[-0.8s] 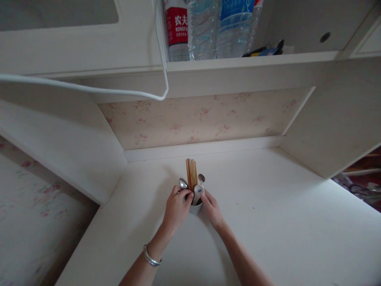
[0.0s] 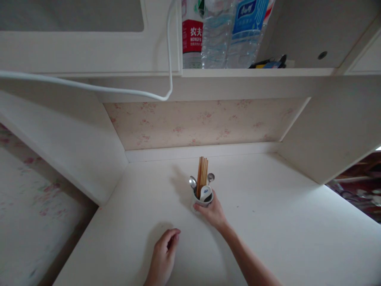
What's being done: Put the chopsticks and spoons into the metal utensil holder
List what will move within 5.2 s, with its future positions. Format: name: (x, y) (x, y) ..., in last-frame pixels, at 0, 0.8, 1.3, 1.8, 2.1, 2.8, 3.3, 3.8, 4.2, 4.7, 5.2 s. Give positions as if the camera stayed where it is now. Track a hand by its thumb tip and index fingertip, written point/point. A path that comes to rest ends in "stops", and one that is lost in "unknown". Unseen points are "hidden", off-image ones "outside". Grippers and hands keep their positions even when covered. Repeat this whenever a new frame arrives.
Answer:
perforated metal utensil holder: (202, 202) (233, 190) (249, 184) (246, 184) stops
white ceramic spoon: (205, 194) (234, 183) (251, 177) stops
bunch of wooden chopsticks: (202, 175) (237, 166) (255, 161) stops
shiny round metal spoon: (193, 183) (226, 172) (244, 166) stops
darker metal spoon: (211, 178) (243, 171) (262, 168) stops
left hand: (178, 234)/(181, 232) (182, 237)/(185, 246) (182, 236)/(184, 246) (181, 233)/(182, 244) (177, 230)/(180, 234) (197, 213)/(189, 224) (180, 204)/(175, 217) (182, 207)/(181, 219) stops

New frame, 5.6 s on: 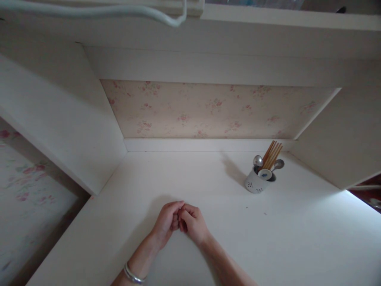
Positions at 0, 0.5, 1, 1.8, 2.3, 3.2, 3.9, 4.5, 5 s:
left hand: (184, 202)/(181, 214) (184, 201)/(182, 214) (184, 202)/(180, 214) (186, 201)/(183, 217) (187, 201)/(184, 217) (186, 201)/(183, 218) (187, 203)/(184, 221) (185, 199)/(179, 214) (181, 199)/(173, 212)
right hand: (181, 215)/(180, 222) (181, 215)/(180, 223) (181, 214)/(180, 223) (183, 211)/(183, 218) (183, 210)/(182, 218) (185, 202)/(184, 219) (184, 198)/(184, 221) (192, 194)/(186, 210) (261, 181)/(283, 185)

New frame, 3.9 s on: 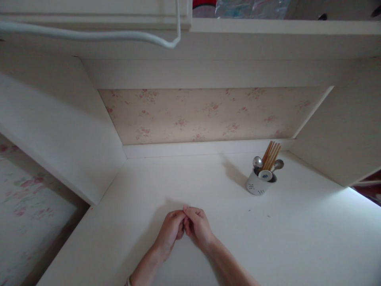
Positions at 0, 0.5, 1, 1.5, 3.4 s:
perforated metal utensil holder: (260, 184) (260, 184) (260, 184) hidden (169, 261)
white ceramic spoon: (266, 176) (266, 176) (266, 176) hidden (141, 216)
bunch of wooden chopsticks: (271, 156) (271, 156) (271, 156) hidden (134, 218)
shiny round metal spoon: (257, 162) (257, 162) (257, 162) hidden (131, 202)
darker metal spoon: (279, 164) (279, 164) (279, 164) hidden (134, 198)
left hand: (187, 210)/(186, 228) (186, 205)/(180, 221) (181, 205)/(174, 219) (181, 205)/(182, 213) (132, 193)/(133, 196)
right hand: (185, 204)/(186, 228) (193, 199)/(187, 216) (261, 182)/(284, 186) unknown

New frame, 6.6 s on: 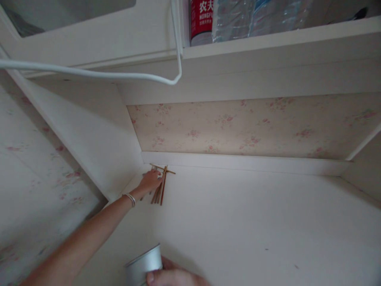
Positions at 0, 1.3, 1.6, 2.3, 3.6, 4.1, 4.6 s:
perforated metal utensil holder: (145, 269) (144, 277) (144, 278) (140, 285) (173, 243) (194, 174) (190, 173)
white ceramic spoon: (159, 175) (150, 178) stops
left hand: (163, 178)/(161, 177) (159, 185)/(160, 185) (165, 184)/(165, 183) (169, 193)/(172, 194) (170, 210)/(174, 211) (173, 216)/(176, 218) unknown
right hand: outside/(137, 273) outside/(138, 267) outside/(139, 266) outside/(136, 267) (193, 238)/(176, 228) (191, 177)/(203, 171) (188, 182)/(204, 170)

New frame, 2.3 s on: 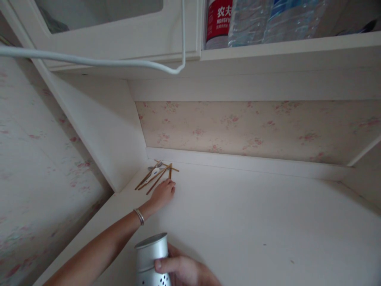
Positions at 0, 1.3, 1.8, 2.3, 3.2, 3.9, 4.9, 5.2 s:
perforated metal utensil holder: (153, 262) (187, 229) (202, 171) (198, 169) stops
left hand: (173, 187)/(175, 188) (175, 203)/(177, 204) (177, 208)/(180, 210) unknown
right hand: (157, 276)/(145, 249) (199, 226)/(182, 219) (195, 173)/(206, 168) (192, 178)/(207, 167) (192, 222)/(200, 240) (191, 221)/(197, 239) stops

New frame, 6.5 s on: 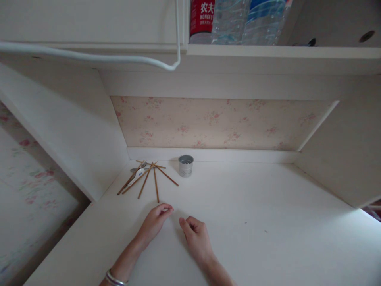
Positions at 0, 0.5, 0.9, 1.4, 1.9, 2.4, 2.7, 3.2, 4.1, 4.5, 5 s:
white ceramic spoon: (138, 174) (138, 174) (138, 174) (138, 174) (136, 181) (134, 189) (133, 194) (128, 226) (117, 266) (119, 259) (118, 253)
bunch of wooden chopsticks: (154, 179) (154, 179) (154, 179) (153, 176) (153, 178) (156, 182) (158, 191) (163, 212) (152, 238) (153, 233) (151, 232)
shiny round metal spoon: (134, 170) (134, 170) (134, 170) (134, 170) (136, 171) (138, 171) (140, 184) (139, 206) (130, 233) (130, 226) (132, 219)
left hand: (172, 209)/(174, 211) (172, 208)/(173, 210) (164, 198)/(166, 196) (157, 193)/(160, 192) (160, 166)/(155, 161) (165, 169)/(160, 165) (168, 180)/(165, 175) (172, 206)/(169, 196) (168, 237)/(171, 223) (168, 231)/(170, 214) (166, 230)/(173, 216)
right hand: (181, 218)/(188, 233) (182, 218)/(189, 233) (183, 217)/(189, 233) (183, 218)/(189, 234) (181, 216)/(187, 232) (180, 216)/(184, 233) (180, 219)/(183, 234) (187, 227)/(186, 240) outside/(156, 282) (188, 201)/(188, 191) (184, 170)/(187, 166)

